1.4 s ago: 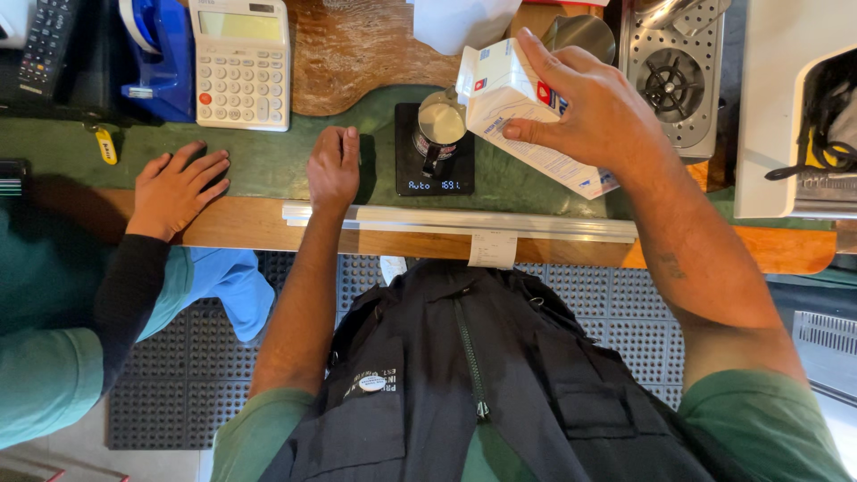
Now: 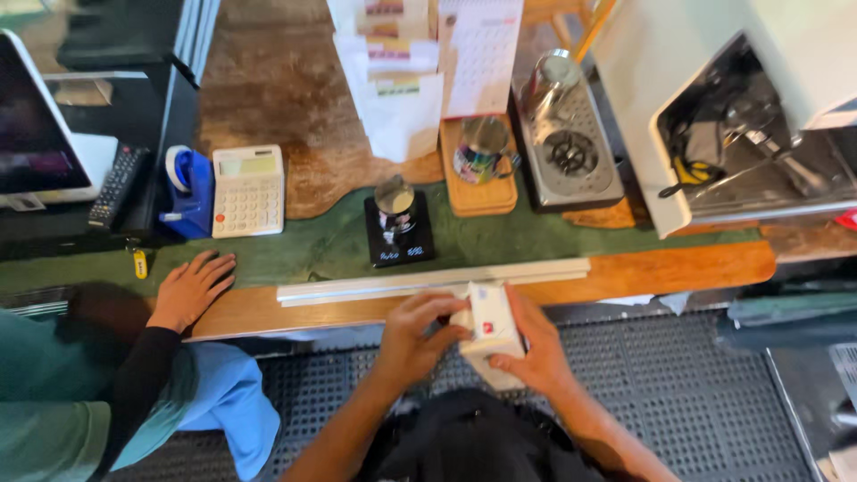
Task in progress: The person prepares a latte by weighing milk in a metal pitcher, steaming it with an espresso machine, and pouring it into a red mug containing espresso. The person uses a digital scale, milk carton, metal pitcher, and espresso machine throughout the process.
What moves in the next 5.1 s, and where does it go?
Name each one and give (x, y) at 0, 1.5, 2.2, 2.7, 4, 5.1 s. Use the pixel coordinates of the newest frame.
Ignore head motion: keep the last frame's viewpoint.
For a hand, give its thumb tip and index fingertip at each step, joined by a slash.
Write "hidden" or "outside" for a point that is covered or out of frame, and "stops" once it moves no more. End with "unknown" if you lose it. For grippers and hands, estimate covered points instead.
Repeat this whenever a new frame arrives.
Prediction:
white milk carton: (490, 335) (354, 453) hidden hidden hidden hidden
stainless steel fridge door: hidden (435, 337) (506, 375) (501, 373) (485, 373) hidden
left hand: (467, 334)/(464, 305) (362, 475)/(333, 453) (439, 296)/(439, 278) (439, 290)/(438, 273) (419, 303)/(408, 284) (383, 324)/(373, 301)
right hand: (488, 365)/(511, 289) (393, 380)/(413, 357) (510, 443)/(522, 421) (498, 436)/(509, 417) (467, 442)/(485, 418) (454, 266)/(455, 268)

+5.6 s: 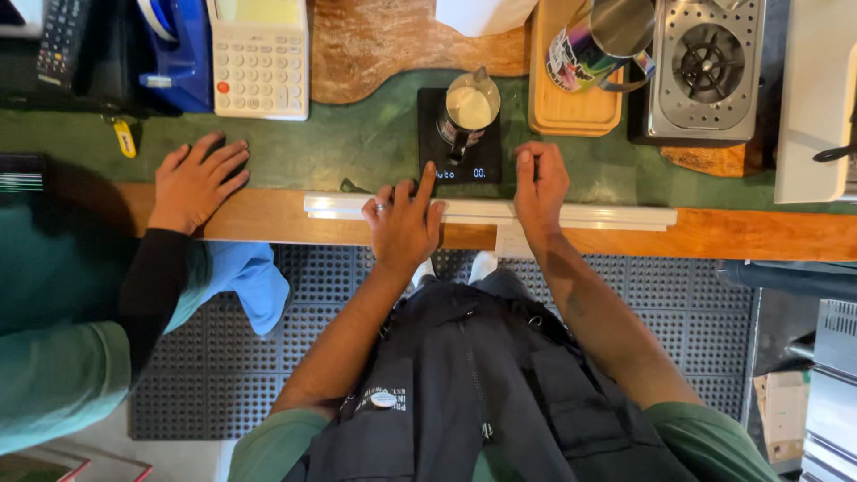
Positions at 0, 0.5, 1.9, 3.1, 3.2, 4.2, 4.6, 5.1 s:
small metal milk pitcher with black handle: (469, 112) (469, 112) (469, 112) (600, 172) (598, 170) (577, 163) stops
black square digital scale: (459, 138) (459, 138) (459, 138) (464, 128) (465, 130) (537, 294) (603, 460) outside
left hand: (439, 204)/(428, 166) (437, 201)/(429, 166) (438, 200)/(428, 165) (508, 179)/(440, 108) (503, 180)/(442, 104) (537, 373)/(530, 261) (611, 453)/(608, 405) outside
right hand: (526, 150)/(523, 153) (523, 151)/(520, 153) (514, 153)/(521, 143) (568, 186)/(612, 141) (567, 182)/(616, 141) (570, 314)/(561, 282) outside/(647, 461) outside

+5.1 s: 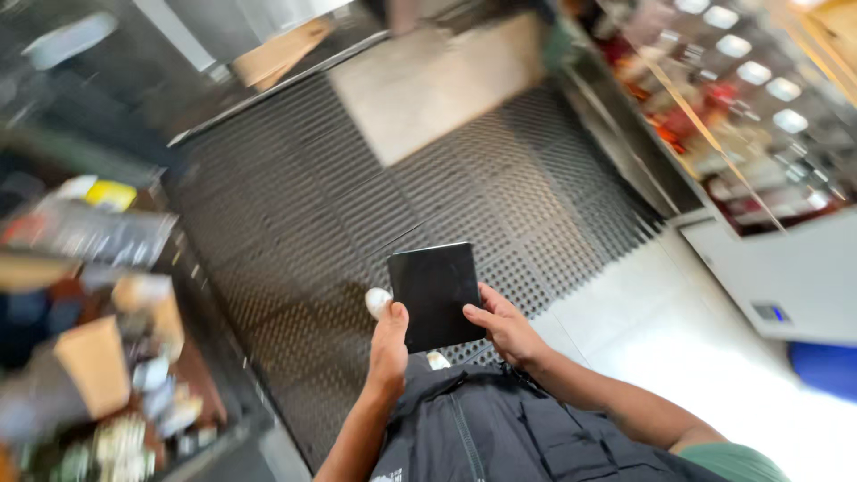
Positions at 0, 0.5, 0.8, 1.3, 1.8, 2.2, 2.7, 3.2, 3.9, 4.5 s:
black square digital scale: (435, 296) (686, 125) (808, 63) outside outside hidden hidden hidden hidden hidden
left hand: (396, 307)/(414, 295) (516, 167)/(510, 168) (566, 127)/(554, 139) (665, 39)/(654, 52) (571, 129)/(572, 142) (490, 224)/(497, 228) (488, 330)/(496, 328) (315, 339)/(313, 341) outside outside
right hand: (468, 308)/(455, 289) (692, 148)/(689, 142) (807, 87)/(802, 88) outside outside (585, 67)/(582, 62) (404, 148)/(413, 147) (226, 208)/(239, 203) (163, 301)/(171, 291) outside

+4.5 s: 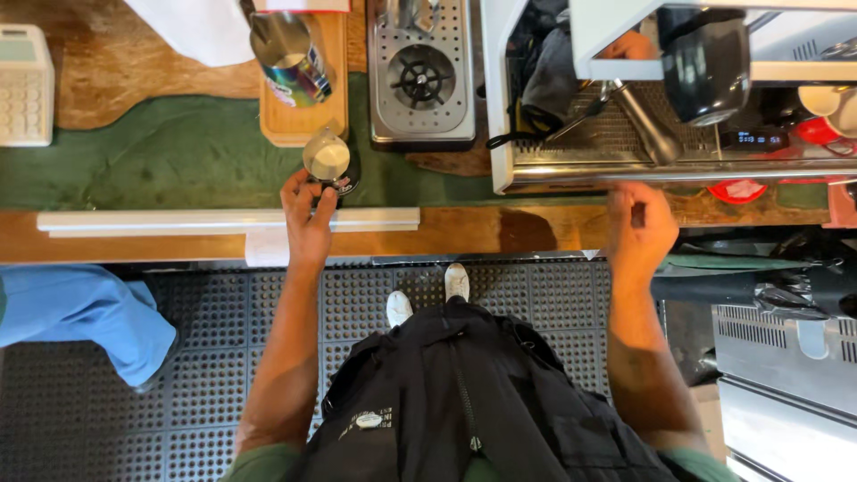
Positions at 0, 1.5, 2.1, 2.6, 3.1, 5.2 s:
small metal milk pitcher with black handle: (328, 161) (338, 156) (336, 159) (354, 183) (507, 263) (753, 273)
left hand: (328, 192)/(327, 193) (446, 145)/(463, 109) (358, 186)/(330, 138) (380, 212)/(349, 155) (517, 268)/(492, 231) (746, 301)/(737, 245)
right hand: (621, 191)/(620, 188) (630, 166)/(625, 153) (695, 136)/(743, 61) (749, 263)/(733, 248) outside outside

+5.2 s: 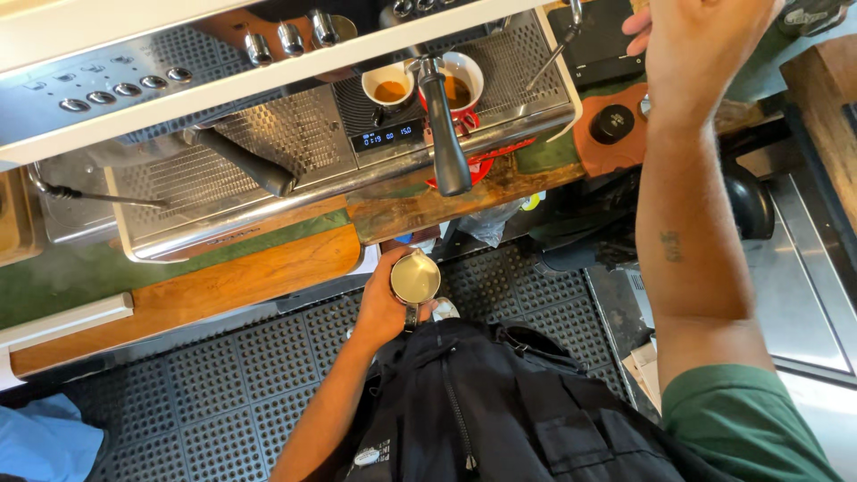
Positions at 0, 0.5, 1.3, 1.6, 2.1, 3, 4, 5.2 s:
small metal milk pitcher with black handle: (415, 280) (420, 280) (420, 278) (417, 277) (442, 252) (533, 171) (586, 126) (592, 101)
metal steam wand: (552, 56) (552, 56) (552, 56) (552, 56) (552, 56) (576, 45) (680, 1) (680, 1)
left hand: (438, 306)/(410, 250) (444, 304)/(418, 250) (444, 304)/(415, 250) (439, 302)/(415, 248) (456, 269)/(440, 225) (535, 187)/(513, 144) (595, 154)/(560, 103) (599, 131)/(572, 71)

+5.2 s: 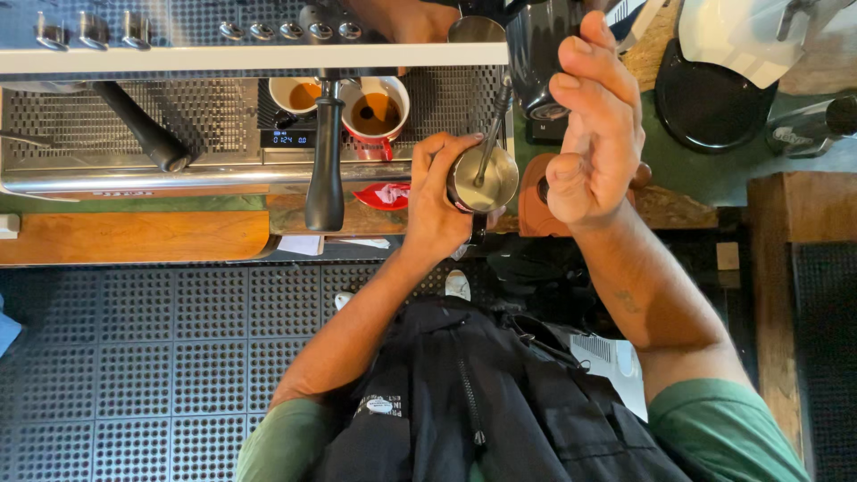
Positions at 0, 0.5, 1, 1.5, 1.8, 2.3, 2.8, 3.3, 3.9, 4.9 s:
glossy black steam knob: (545, 60) (544, 63) (547, 62) (552, 65) (543, 61) (546, 60) (543, 65) (541, 90) (545, 91) (540, 83)
right hand: (565, 174)/(559, 83) (561, 168)/(560, 84) (577, 178)/(501, 67) (616, 194)/(530, 56) (609, 199)/(469, 71) (596, 196)/(470, 52) (598, 193)/(458, 73) (624, 184)/(455, 76) (627, 146)/(460, 82) (594, 135)/(453, 75)

